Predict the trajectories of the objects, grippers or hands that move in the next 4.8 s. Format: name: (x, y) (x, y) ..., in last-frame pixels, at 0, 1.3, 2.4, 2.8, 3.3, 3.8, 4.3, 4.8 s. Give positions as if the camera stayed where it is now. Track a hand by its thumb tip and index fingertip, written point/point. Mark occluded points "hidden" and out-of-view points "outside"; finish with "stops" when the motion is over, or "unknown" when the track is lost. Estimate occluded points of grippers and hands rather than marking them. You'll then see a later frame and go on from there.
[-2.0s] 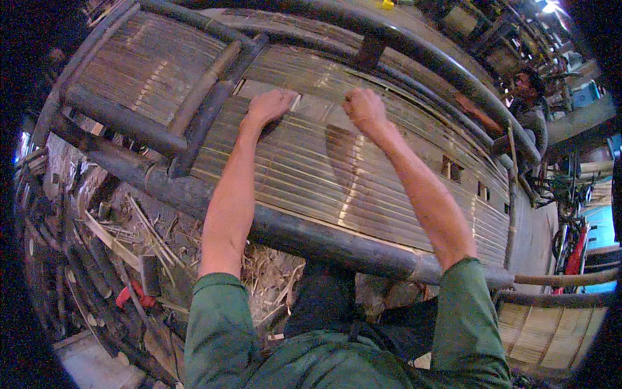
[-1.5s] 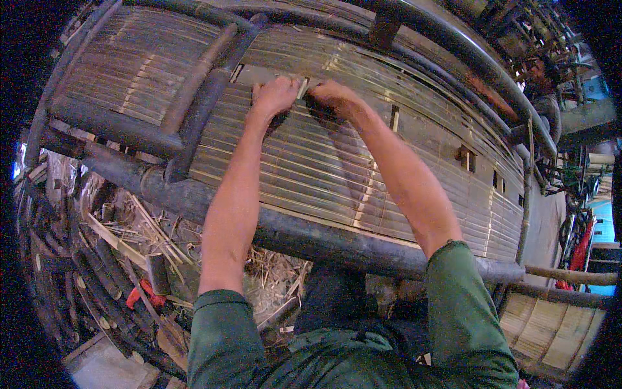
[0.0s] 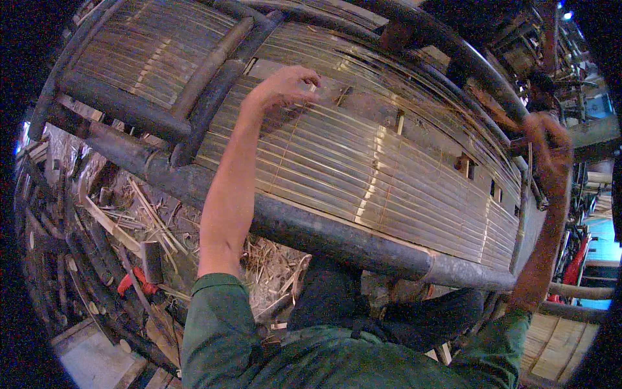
thin brown binding string: (418, 105) (387, 88) hidden hidden hidden hidden hidden hidden
left hand: (320, 90)/(315, 84) (361, 71)/(356, 63) (362, 139)/(372, 120) (344, 108)/(348, 96) (335, 91)/(341, 75) (332, 97)/(331, 79) (346, 102)/(343, 83) (337, 96)/(325, 94)
right hand: (538, 124)/(536, 115) (430, 95)/(422, 98) (466, 186)/(461, 166) (477, 185)/(474, 173) (489, 321)/(488, 315) (455, 153)/(457, 152) (442, 143)/(446, 142) (434, 142)/(431, 154)

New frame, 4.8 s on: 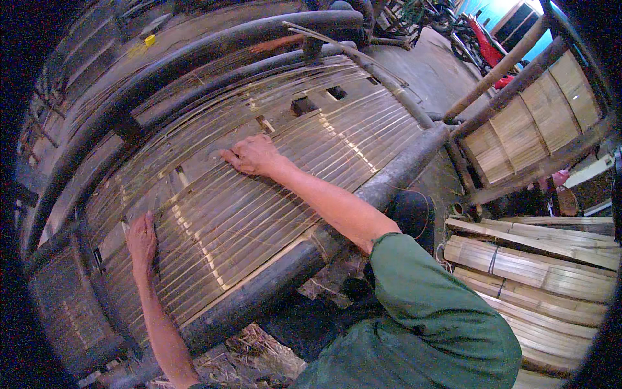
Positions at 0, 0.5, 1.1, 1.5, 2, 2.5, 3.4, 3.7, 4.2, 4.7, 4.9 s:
long thin bamboo slat: (248, 138) (221, 156) (184, 195) (183, 192) (193, 186) (191, 191) (184, 195) stops
thin brown binding string: hidden hidden hidden hidden hidden hidden (173, 193) (145, 240) (120, 221) (189, 237) (181, 236)
left hand: (147, 216)/(145, 219) (147, 224)/(143, 220) (171, 209)/(158, 214) (162, 206)/(156, 207) (169, 206)/(168, 206) (168, 206)/(167, 207) (135, 234)/(137, 236) (138, 233)/(138, 236) (146, 244)/(139, 235) (138, 245)/(136, 234) (137, 243)/(138, 241)
right hand: (221, 155)/(238, 158) (220, 159)/(225, 156) (238, 142)/(248, 138) (236, 148)/(247, 144) (232, 157)/(244, 153) (238, 154)/(248, 149) (206, 154)/(213, 146) (147, 245)/(155, 227) (126, 182)/(118, 179) (254, 228)/(253, 221) (230, 222)/(228, 206)

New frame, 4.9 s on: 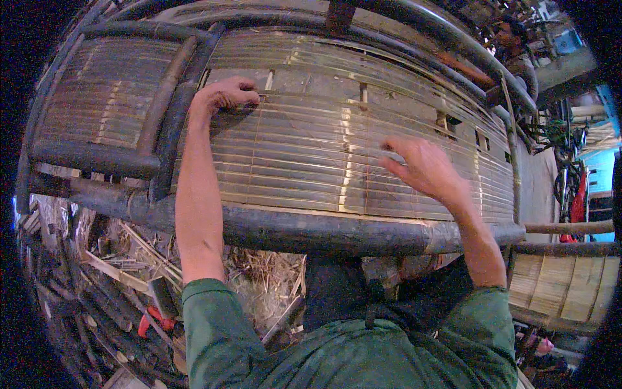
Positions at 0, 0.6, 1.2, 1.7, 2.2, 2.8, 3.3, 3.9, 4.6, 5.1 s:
thin brown binding string: (326, 131) (273, 100) (276, 96) (310, 70) (271, 98) (275, 84) (268, 77) (359, 61) (264, 81) (261, 98)
left hand: (259, 99)/(256, 99) (264, 91)/(258, 92) (270, 93)/(260, 95) (266, 82)/(259, 85) (264, 83)/(257, 89) (261, 75)/(260, 83) (259, 68)/(263, 74) (282, 84)/(278, 81) (264, 55)/(260, 57) (259, 89)/(255, 97)
right hand: (387, 162)/(391, 150) (278, 107)/(285, 99) (280, 99)/(283, 107) (357, 50)/(360, 46) (272, 85)/(282, 91) (277, 84)/(282, 85) (273, 80)/(280, 82) (483, 33)/(482, 35) (273, 61)/(270, 70) (268, 70)/(273, 84)

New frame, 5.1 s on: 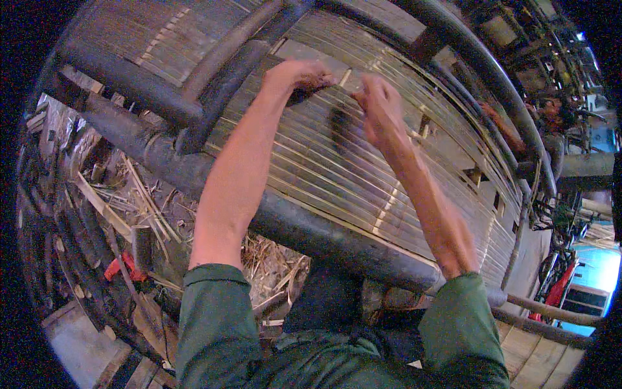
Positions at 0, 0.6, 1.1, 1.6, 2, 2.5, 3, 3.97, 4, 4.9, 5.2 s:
thin brown binding string: (350, 92) (395, 205) (380, 134) stops
thin brown binding string: hidden hidden (406, 199) (422, 156) (488, 198) (440, 149) (416, 143) (475, 181) (479, 184) (447, 124) (438, 142)
left hand: (333, 78)/(324, 84) (366, 46)/(368, 56) (418, 137)/(404, 133) (415, 135)/(402, 131) (426, 150)/(410, 135) (416, 126)/(398, 122) (414, 123)/(403, 120) (426, 131)/(417, 128) (424, 131)/(415, 127) (452, 119)/(445, 112) (418, 135)/(407, 129)
right hand: (363, 68)/(361, 83) (408, 314)/(397, 304) (452, 188)/(455, 181) (428, 156)/(431, 150) (501, 213)/(494, 199) (452, 148)/(456, 148) (423, 120)/(415, 138) (518, 204)/(509, 206) (529, 210)/(520, 214) (440, 133)/(439, 127) (455, 119)/(447, 125)

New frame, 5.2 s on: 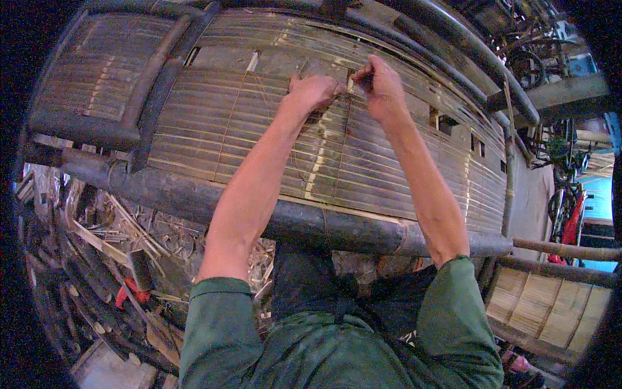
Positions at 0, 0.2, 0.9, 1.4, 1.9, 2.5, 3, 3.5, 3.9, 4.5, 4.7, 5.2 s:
thin brown binding string: (352, 86) (352, 98) (430, 217) (383, 133) stops
thin brown binding string: hidden hidden hidden (420, 194) (494, 139) (424, 134) (430, 124) (472, 159) (444, 128) (455, 140) (456, 175) (471, 180)
left hand: (341, 89)/(332, 88) (330, 92)/(326, 90) (402, 106)/(393, 99) (429, 127)/(415, 128) (430, 124)/(411, 123) (424, 120)/(408, 121) (431, 114)/(424, 113) (436, 132)/(432, 125) (439, 119)/(438, 110) (424, 130)/(416, 129) (419, 124)/(406, 125) (424, 124)/(404, 123)
right hand: (369, 57)/(362, 66) (370, 72)/(370, 86) (483, 297)/(477, 304) (456, 160)/(461, 159) (511, 135)/(509, 128) (418, 111)/(417, 128) (428, 112)/(422, 119) (479, 153)/(468, 161) (433, 123)/(435, 122) (467, 128)/(460, 132) (443, 182)/(426, 186) (482, 165)/(482, 156)

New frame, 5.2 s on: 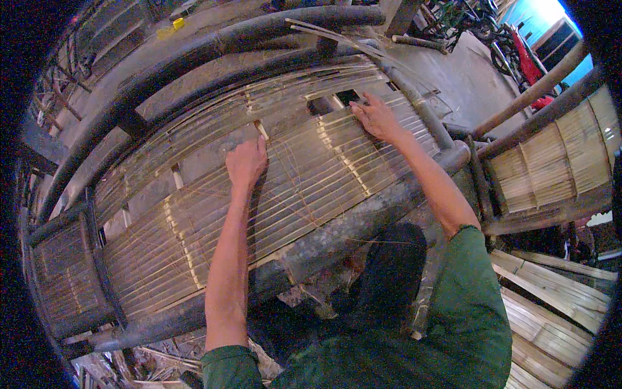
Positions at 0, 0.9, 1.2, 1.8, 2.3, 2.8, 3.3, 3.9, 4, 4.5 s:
thin brown binding string: hidden (359, 117) (375, 123) (390, 138) (374, 130) (400, 114) (431, 130) (352, 116) (354, 115) (385, 72)
left hand: (263, 138)/(254, 150) (262, 139)/(256, 150) (260, 140)/(255, 150) (258, 130)/(252, 129) (338, 111)/(328, 117) (339, 110)/(331, 117) (333, 112)/(330, 117) (336, 112)/(330, 118) (339, 113)/(331, 117) (341, 109)/(327, 116)
right hand: (357, 110)/(354, 101) (356, 110)/(359, 106) (375, 121)/(380, 120) (391, 138)/(395, 134) (397, 105)/(377, 98) (479, 119)/(453, 109) (492, 122)/(490, 130) (358, 116)/(361, 110) (358, 113)/(363, 111) (424, 50)/(415, 46)

